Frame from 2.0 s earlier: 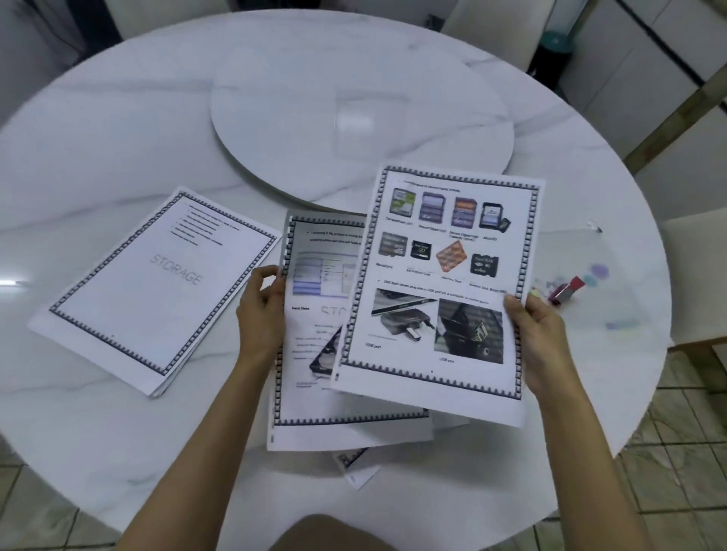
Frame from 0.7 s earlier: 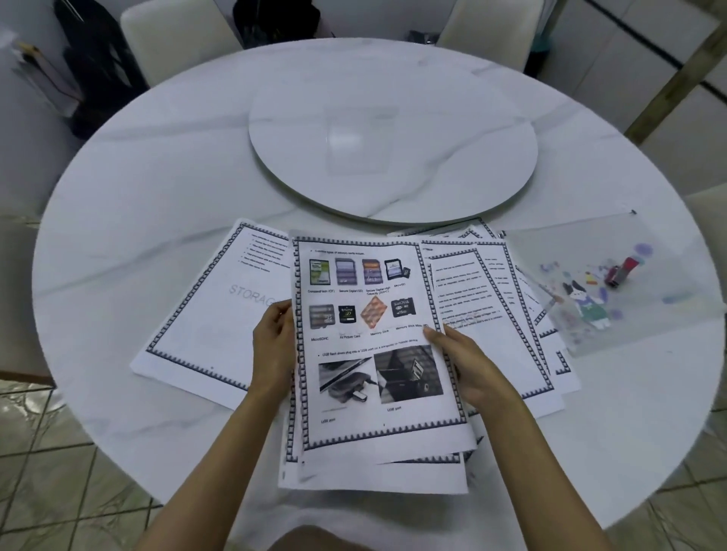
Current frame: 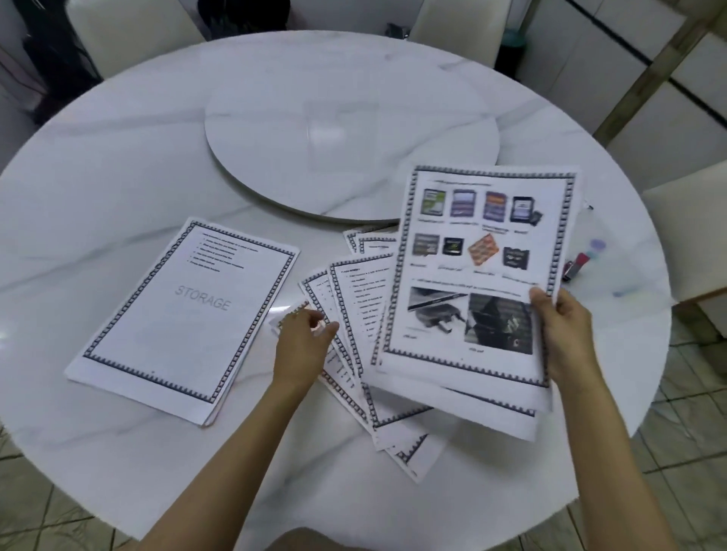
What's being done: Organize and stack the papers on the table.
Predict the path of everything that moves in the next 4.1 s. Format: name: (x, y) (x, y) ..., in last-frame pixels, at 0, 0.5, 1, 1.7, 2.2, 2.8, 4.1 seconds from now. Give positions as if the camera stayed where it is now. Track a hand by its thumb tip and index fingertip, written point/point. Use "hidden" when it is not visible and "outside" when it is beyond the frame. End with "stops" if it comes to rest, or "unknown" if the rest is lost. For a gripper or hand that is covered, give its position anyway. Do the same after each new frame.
sheet with memory card photos: (477, 279) (536, 295) (545, 290) (522, 294) (512, 211) hidden hidden
sheet with hard drive diagram: (483, 414) (547, 412) (566, 405) (547, 407) (575, 426) hidden hidden
flash memory text sheet: (366, 318) (452, 326) (490, 322) (580, 251) (572, 321) (585, 332) (603, 291)
text sheet with blue and black pictures: hidden (410, 240) (410, 240) (410, 240) (410, 240) (410, 240) (421, 296)
left hand: (336, 319)/(321, 313) (375, 333)/(335, 318) (360, 330)/(357, 320) (331, 248)/(341, 245) (393, 294)/(393, 294) (390, 311)/(389, 309) (394, 285)/(395, 290)
right hand: (530, 287)/(524, 286) (590, 291)/(582, 297) (598, 282)/(587, 290) (577, 289)/(568, 294) (547, 290)/(533, 291) (557, 298)/(519, 296) (640, 283)/(628, 276)

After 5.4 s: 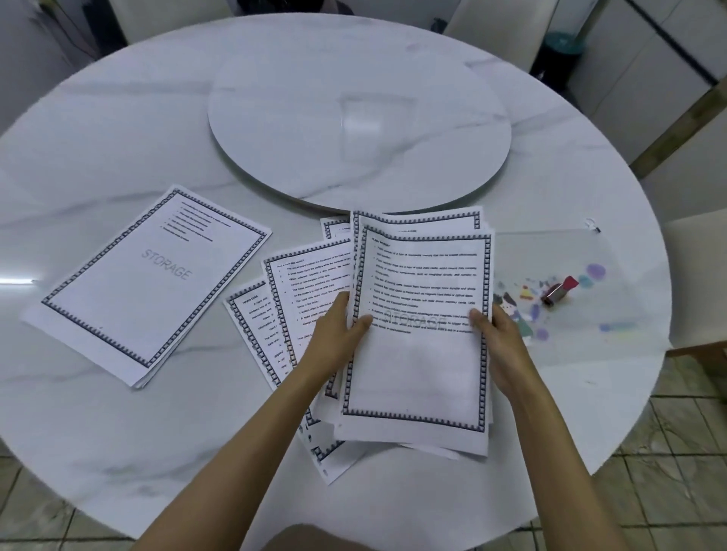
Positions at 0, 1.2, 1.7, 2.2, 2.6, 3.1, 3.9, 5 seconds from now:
flash memory text sheet: (418, 329) (508, 336) (518, 332) (519, 317) (449, 302) (411, 304) (512, 339) (537, 322)
text sheet with blue and black pictures: (415, 222) (509, 228) (522, 227) (534, 201) (452, 160) hidden hidden hidden
bordered sheet of bulleted text: (311, 290) (348, 324) (342, 323) (352, 318) (332, 295) (406, 161) hidden hidden
text sheet with two-column list: (257, 324) (257, 324) (257, 324) (257, 324) (257, 324) (257, 324) (329, 353) (326, 342)
left hand: (372, 307)/(362, 288) (336, 318)/(315, 301) (304, 312)/(254, 294) (284, 287)/(287, 280) (317, 253)/(329, 253) (331, 258)/(343, 249) (351, 294)/(349, 295) (312, 322)/(305, 289)
right hand: (465, 298)/(461, 295) (571, 315)/(562, 314) (583, 315)/(579, 312) (590, 316)/(575, 302) (515, 291)/(504, 279) (478, 290)/(470, 288) (599, 330)/(594, 326) (618, 309)/(609, 302)

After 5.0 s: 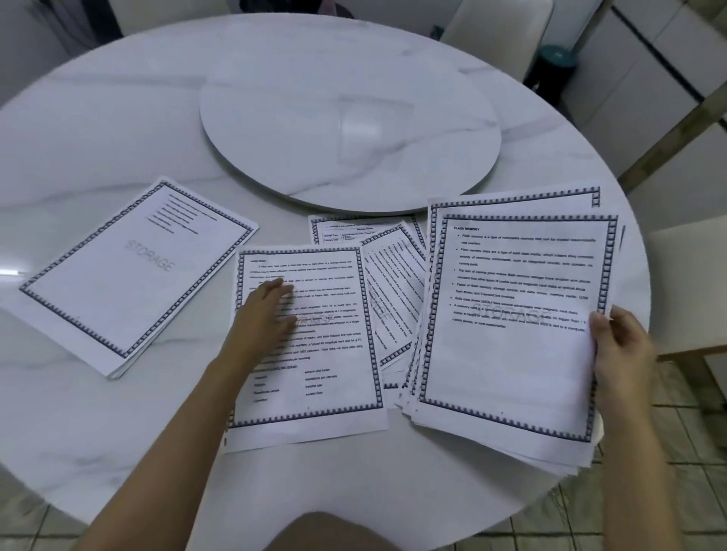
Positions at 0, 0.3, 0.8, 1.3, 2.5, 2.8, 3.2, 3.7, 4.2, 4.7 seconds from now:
flash memory text sheet: (517, 324) (500, 317) (499, 311) (509, 301) (377, 347) (375, 339) (403, 301) (440, 338) (481, 332) (494, 325)
text sheet with two-column list: (309, 339) (305, 335) (308, 334) (319, 318) hidden hidden hidden hidden hidden hidden
bordered sheet of dense text: (393, 290) (393, 290) (393, 290) (393, 290) (393, 290) (393, 290) (393, 290) (393, 290) (353, 309) (358, 322)
left hand: (295, 318)/(289, 285) (241, 324)/(221, 313) (241, 331)/(220, 317) (261, 290)/(262, 286) (301, 321)/(305, 316) (308, 326)/(314, 300) (329, 294)/(337, 264) (355, 320)/(361, 303) (294, 285)/(282, 260) (297, 296)/(296, 296)
right hand: (595, 312)/(586, 305) (577, 306)/(567, 297) (575, 300)/(572, 299) (584, 297)/(585, 296) (438, 322)/(433, 325) (440, 327)/(435, 326) (455, 309)/(445, 304) (486, 320)/(480, 314) (539, 322)/(529, 316) (557, 323)/(548, 314)

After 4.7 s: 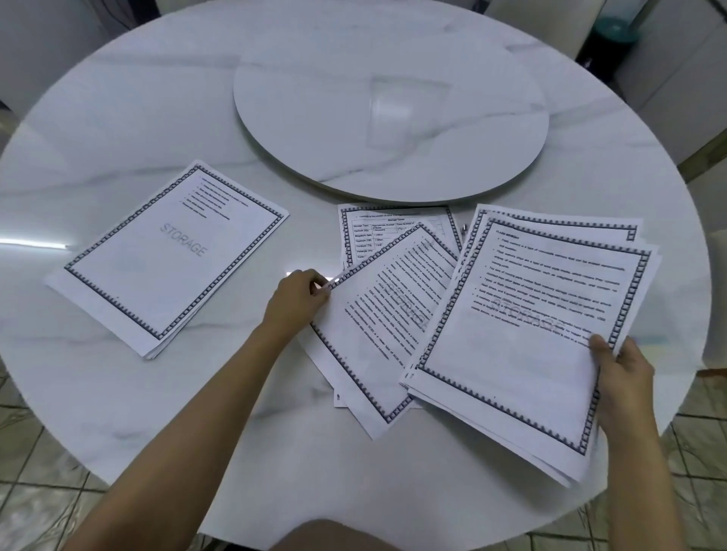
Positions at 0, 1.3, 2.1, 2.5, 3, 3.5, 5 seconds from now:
flash memory text sheet: (534, 329) (377, 309) (335, 345) (347, 319) (482, 278) (609, 321) (559, 329)
bordered sheet of dense text: (389, 318) (295, 276) hidden hidden hidden hidden hidden
sheets with storage terms table: (375, 229) (375, 229) (375, 229) (375, 229) (375, 229) (409, 294) (372, 302)
left hand: (326, 286)/(324, 286) (280, 297)/(287, 279) (271, 330)/(282, 340) (285, 318)/(297, 321) (335, 289)/(349, 294) (368, 320)/(370, 292) (288, 312)/(288, 309)
right hand: (608, 333)/(595, 321) (478, 327)/(476, 310) (415, 345)/(414, 336) (420, 334)/(413, 326) (565, 304)/(569, 291) (681, 363)/(670, 356) (618, 366)/(620, 360)

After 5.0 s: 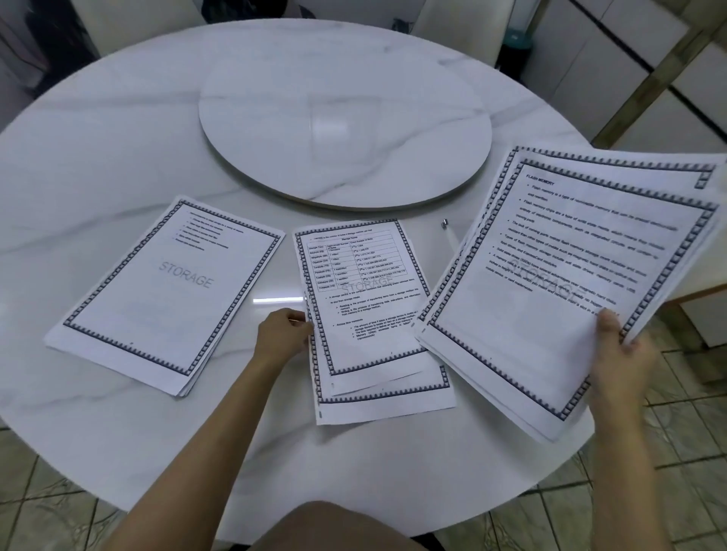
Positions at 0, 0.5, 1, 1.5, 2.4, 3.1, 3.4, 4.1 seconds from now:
flash memory text sheet: (562, 284) (555, 284) (544, 282) (535, 272) (375, 339) (282, 380) stops
sheets with storage terms table: (366, 307) (359, 294) (358, 308) (306, 273) (208, 251) (245, 243) (263, 199) (274, 227)
left hand: (310, 324)/(307, 322) (293, 294)/(289, 292) (306, 309)/(309, 308) (244, 283)/(253, 287) (147, 270)/(156, 271) (186, 273)/(195, 261) (196, 245)/(202, 227) (230, 269)/(239, 257)
right hand: (605, 307)/(602, 304) (600, 305)/(590, 299) (590, 303)/(589, 296) (585, 295)/(584, 285) (429, 330)/(432, 326) (341, 265)/(345, 250) (353, 243)/(350, 239) (347, 277)/(344, 286)

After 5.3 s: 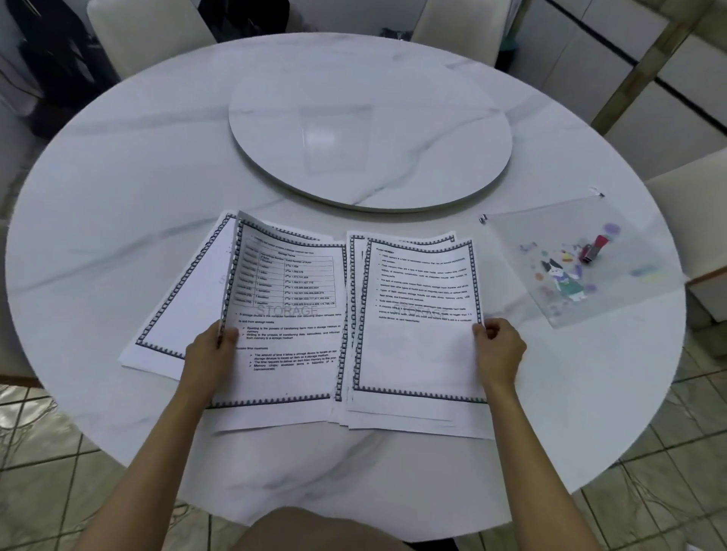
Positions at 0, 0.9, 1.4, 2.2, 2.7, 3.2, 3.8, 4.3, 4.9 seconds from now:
sheet with memory card photos: hidden (409, 313) (409, 313) (413, 307) (455, 294) (541, 302) (553, 314) stops
flash memory text sheet: (420, 320) (555, 322) (597, 313) stops
sheets with storage terms table: (284, 320) (284, 330) (287, 325) (288, 326) (288, 325) (288, 325) (290, 318) (220, 270) (211, 258)
left hand: (232, 326)/(237, 338) (237, 342)/(236, 338) (239, 338)/(240, 337) (244, 340)/(244, 334) (243, 338)/(243, 333) (245, 339)/(245, 337) (243, 328)/(239, 332) (162, 296)/(162, 302) (156, 283)/(157, 278)
right hand: (480, 324)/(482, 325) (605, 327)/(601, 329) (484, 320)/(487, 317) (477, 313)/(478, 314) (524, 295)/(517, 298) (608, 312)/(604, 311) (539, 305)/(543, 295) (424, 324)/(429, 302) (446, 314)/(472, 306)

